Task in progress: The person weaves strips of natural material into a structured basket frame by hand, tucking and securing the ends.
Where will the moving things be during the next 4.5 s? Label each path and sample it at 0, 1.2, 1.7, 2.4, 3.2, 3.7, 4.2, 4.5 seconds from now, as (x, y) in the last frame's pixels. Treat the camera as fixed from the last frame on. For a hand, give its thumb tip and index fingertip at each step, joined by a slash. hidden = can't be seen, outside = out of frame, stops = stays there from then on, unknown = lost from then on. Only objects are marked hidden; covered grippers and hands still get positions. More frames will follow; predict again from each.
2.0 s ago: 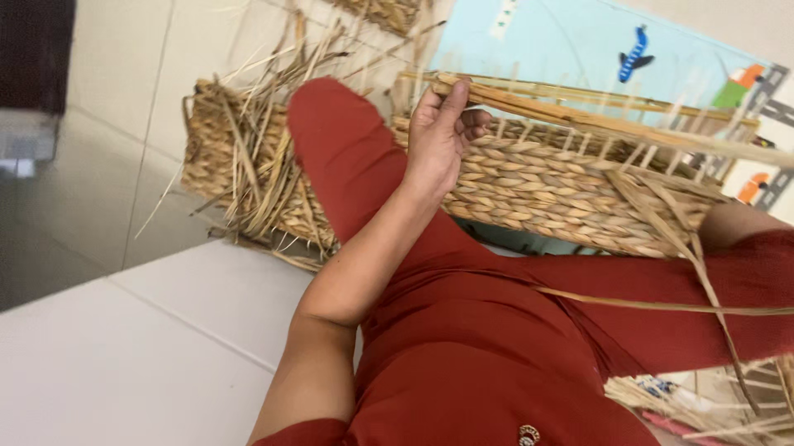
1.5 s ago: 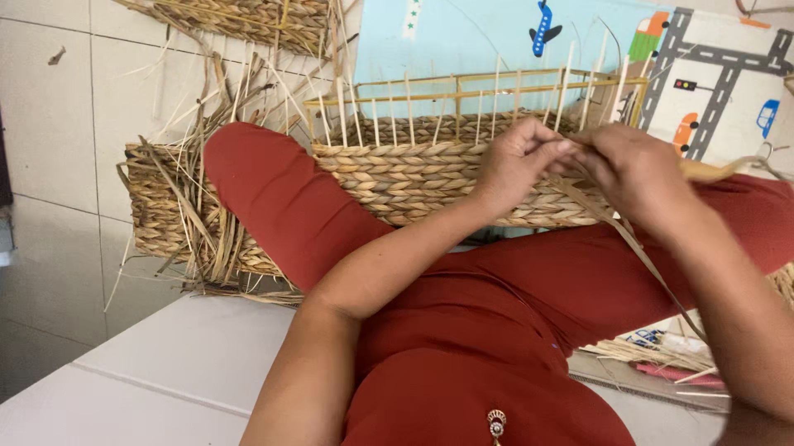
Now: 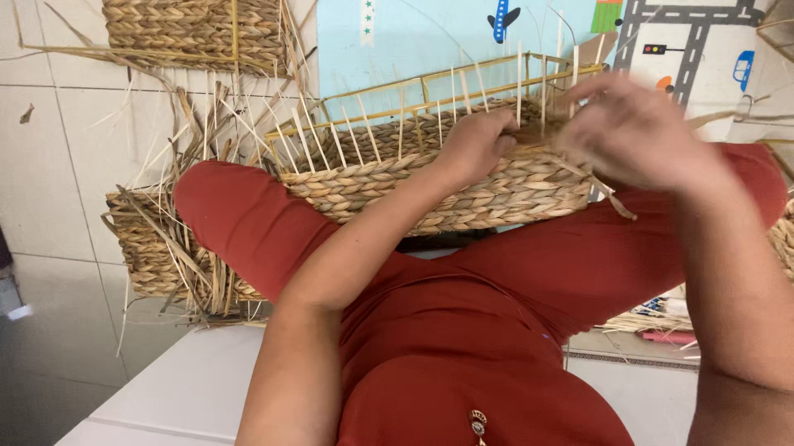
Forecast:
long partly woven wire-frame basket: (434, 159) (411, 158) (403, 155) (408, 159) (417, 168) stops
wide golden dried fiber strip: (583, 139) (625, 173) (611, 189) (544, 193) (572, 140) (579, 141) (588, 151) (622, 157)
thin brown dried fiber strip: (605, 188) (660, 211) (638, 227) (599, 112) (648, 110) (541, 252) (539, 262) (537, 258)
left hand: (514, 146)/(511, 150) (505, 144)/(498, 150) (511, 147)/(503, 149) (499, 143)/(503, 143) (506, 167)/(503, 168) (511, 164)/(506, 170) (513, 155)/(511, 158) (502, 167)/(513, 164)
right hand: (570, 127)/(571, 112) (531, 155)/(532, 142) (540, 155)/(541, 145) (543, 174)/(549, 170) (535, 181)/(533, 172) (531, 169)/(527, 164) (545, 177)/(529, 182) (543, 165)/(548, 146)

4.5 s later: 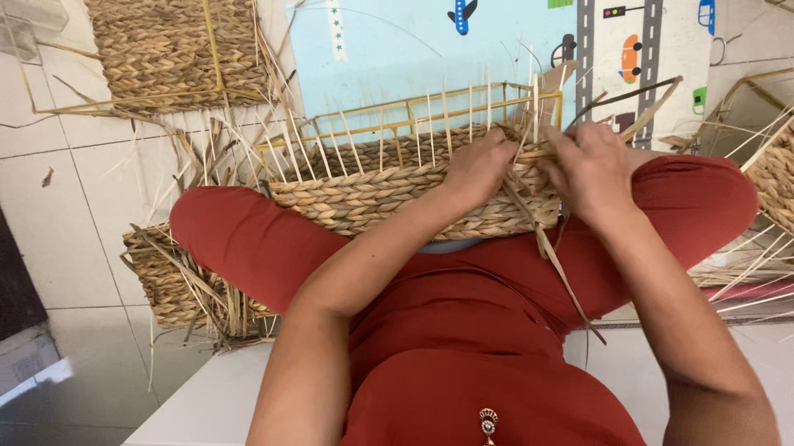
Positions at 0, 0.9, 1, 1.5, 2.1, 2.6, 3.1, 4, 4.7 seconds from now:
wide golden dried fiber strip: (620, 136) (572, 160) (578, 162) (566, 195) (564, 196) (565, 180) (643, 110) (552, 79) (545, 85)
thin brown dried fiber strip: (548, 248) (596, 135) (586, 125) (646, 103) (632, 113) (560, 156) (597, 160) (593, 196) (593, 195)
left hand: (502, 162)/(513, 158) (528, 164)/(523, 167) (527, 161)/(521, 163) (522, 164)/(528, 152) (529, 153)/(532, 159) (535, 150)/(534, 131) (546, 156)/(538, 158) (529, 141)/(530, 141) (532, 156)/(530, 156)
right hand: (540, 155)/(542, 136) (566, 149)/(576, 138) (583, 138)/(596, 121) (540, 158)/(537, 154) (559, 151)/(561, 130) (546, 196)/(558, 173) (671, 121)/(707, 93) (553, 115)/(557, 112) (566, 140)/(561, 141)

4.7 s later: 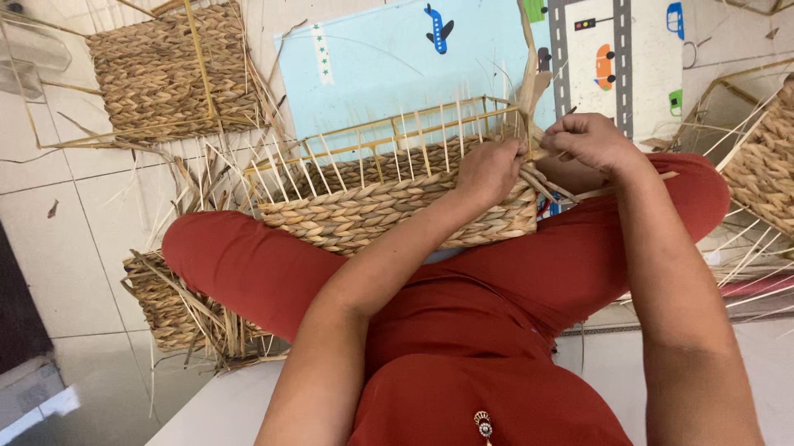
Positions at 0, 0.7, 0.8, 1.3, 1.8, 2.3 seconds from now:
wide golden dried fiber strip: (528, 89) (565, 149) (578, 146) (578, 114) (549, 141) (550, 140)
thin brown dried fiber strip: (581, 196) (575, 205) (576, 202) (583, 199) (589, 194) (603, 157)
left hand: (519, 160)/(518, 160) (517, 163)/(520, 163) (519, 161)/(520, 164) (521, 157)/(527, 151) (538, 142)/(538, 141) (536, 165)/(539, 166)
right hand: (553, 142)/(548, 143) (575, 132)/(579, 134) (598, 129)/(606, 120) (689, 99)/(686, 95) (545, 172)/(552, 165) (558, 148)/(577, 156)

